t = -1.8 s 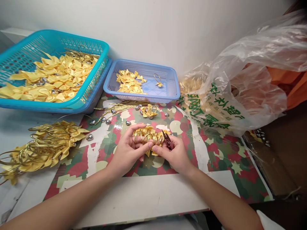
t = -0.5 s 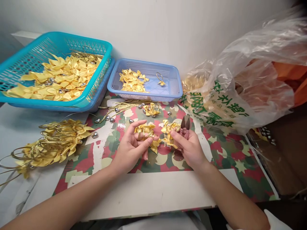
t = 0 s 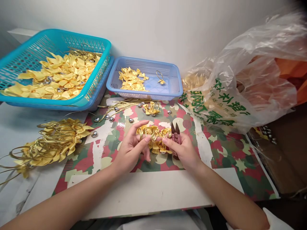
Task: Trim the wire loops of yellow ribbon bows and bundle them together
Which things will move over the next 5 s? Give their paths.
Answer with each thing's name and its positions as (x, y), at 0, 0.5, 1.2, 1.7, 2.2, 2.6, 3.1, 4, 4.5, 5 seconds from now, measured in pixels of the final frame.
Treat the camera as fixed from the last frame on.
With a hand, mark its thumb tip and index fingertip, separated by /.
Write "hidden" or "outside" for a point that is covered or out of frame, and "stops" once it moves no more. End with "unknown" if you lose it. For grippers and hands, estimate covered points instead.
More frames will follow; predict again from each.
pink-handled thread snips: (176, 133) (175, 134) (177, 134) (176, 137) (172, 142) (165, 153) (190, 116) (176, 112) (174, 122) (178, 124)
bundle of yellow ribbon bows: (155, 138) (155, 138) (155, 138) (157, 138) (154, 137) (156, 141) (150, 138) (123, 117) (129, 126) (125, 115)
single yellow ribbon bow: hidden hidden hidden hidden hidden hidden hidden (163, 123) (167, 130) (176, 137)
single yellow ribbon bow: hidden hidden hidden hidden hidden hidden hidden (161, 121) (165, 124) (169, 125)
left hand: (151, 135)/(149, 123) (152, 136)/(150, 122) (152, 136)/(148, 119) (152, 139)/(145, 119) (159, 146)/(142, 117) (166, 152)/(148, 119) (150, 136)/(144, 114) (136, 124)/(130, 115) (131, 133)/(135, 109) (111, 110)/(133, 104)
right hand: (162, 138)/(159, 139) (159, 141)/(160, 140) (160, 140)/(160, 138) (159, 141)/(174, 149) (162, 147)/(173, 151) (171, 152)/(168, 156) (172, 120)/(172, 116) (166, 120)/(171, 123) (172, 128)/(175, 130) (176, 131)/(181, 132)

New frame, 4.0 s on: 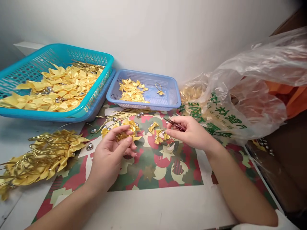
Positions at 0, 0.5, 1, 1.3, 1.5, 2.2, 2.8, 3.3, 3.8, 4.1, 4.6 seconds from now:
pink-handled thread snips: (176, 125) (174, 134) (178, 136) (179, 135) (180, 133) (190, 128) (180, 123) (179, 123) (177, 126) (181, 124) (180, 131)
bundle of yellow ribbon bows: (122, 130) (127, 138) (124, 126) (117, 125) stops
single yellow ribbon bow: (163, 138) (167, 144) (176, 153) (176, 153) (176, 153) (176, 153) (167, 149) (158, 147) (149, 153) hidden hidden
single yellow ribbon bow: (160, 133) (164, 136) (168, 136) (168, 136) (168, 136) (168, 136) (168, 136) (168, 136) (168, 136) (169, 135) (164, 141)
left hand: (135, 137)/(129, 127) (129, 146)/(135, 121) (110, 122)/(133, 116) (109, 119)/(126, 113) unknown
right hand: (166, 132)/(170, 135) (172, 141)/(175, 143) (176, 143)/(180, 145) (176, 143)/(182, 144) (177, 142)/(183, 144) (181, 141)/(184, 144) (171, 135)/(174, 135) (169, 133)/(174, 132) (176, 135)/(182, 136) (174, 135)/(183, 137) (171, 136)/(165, 134)

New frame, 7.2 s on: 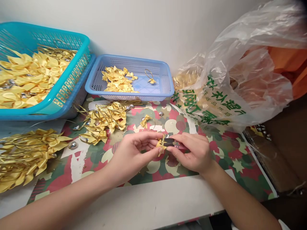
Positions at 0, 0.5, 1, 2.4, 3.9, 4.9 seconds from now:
pink-handled thread snips: (175, 143) (174, 144) (175, 121) (170, 127) (168, 121) (175, 126)
single yellow ribbon bow: (161, 145) (160, 144) (139, 142) hidden (137, 140) (137, 140)
single yellow ribbon bow: (145, 121) (145, 121) (145, 121) (154, 130) (160, 138) (156, 131)
left hand: (164, 148)/(165, 139) (162, 145)/(163, 137) (135, 145)/(136, 142) (153, 130)/(153, 122) (159, 139)/(156, 137) (155, 134)/(160, 126)
right hand: (168, 146)/(170, 142) (171, 144)/(174, 144) (160, 130)/(175, 129) (164, 132)/(170, 131) (154, 125)/(162, 130) (168, 132)/(171, 127)

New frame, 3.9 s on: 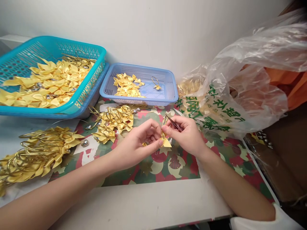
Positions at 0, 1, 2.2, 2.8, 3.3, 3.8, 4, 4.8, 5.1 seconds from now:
pink-handled thread snips: (175, 124) (181, 128) (182, 123) (183, 118) (171, 127) (177, 128) stops
single yellow ribbon bow: (144, 144) (144, 144) (144, 144) (144, 144) (144, 144) (144, 144) (144, 144) (136, 149) (130, 147)
single yellow ribbon bow: (165, 139) (162, 133) (162, 133) (163, 134) (161, 168) (155, 168) (154, 168) (147, 148) (147, 149)
left hand: (164, 140)/(162, 138) (161, 135)/(165, 128) (162, 136)/(165, 126) (161, 139)/(160, 127) (160, 164)/(157, 169) (77, 137)/(74, 128) (91, 144)/(100, 135) (95, 135)/(100, 133) (96, 134)/(95, 137)
right hand: (161, 127)/(167, 132) (173, 134)/(175, 130) (171, 130)/(175, 130) (171, 121)/(175, 118) (174, 128)/(175, 131) (176, 153)/(163, 140) (159, 168)/(158, 167) (133, 133)/(137, 131) (137, 127)/(140, 132)

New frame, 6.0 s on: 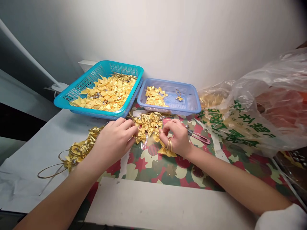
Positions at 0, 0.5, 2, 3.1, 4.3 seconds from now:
bundle of yellow ribbon bows: (148, 126) (149, 126) (147, 131) (189, 163) (208, 171)
left hand: (134, 134)/(133, 137) (134, 135)/(133, 138) (133, 136)/(134, 139) (138, 116)/(136, 116) (158, 127)/(159, 123)
right hand: (164, 130)/(167, 136) (159, 125)/(157, 113) (149, 125)/(152, 125) (186, 152)/(187, 154) (196, 156)/(196, 159)

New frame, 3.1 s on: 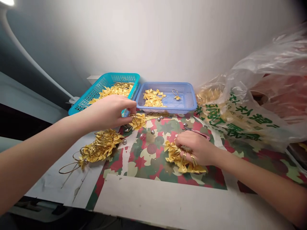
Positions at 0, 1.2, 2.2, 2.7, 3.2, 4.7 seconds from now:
bundle of yellow ribbon bows: (182, 159) (196, 166) (183, 157) (182, 153) (177, 150) (173, 148)
left hand: (132, 118)/(131, 119) (150, 127)/(151, 123) (179, 140)/(178, 135) (178, 145)/(180, 132) (181, 158)/(175, 131) (170, 146)/(173, 134)
right hand: (182, 149)/(182, 152) (188, 153)/(186, 155) (180, 146)/(178, 145) (178, 145)/(173, 136) (181, 142)/(174, 136) (179, 143)/(177, 143)

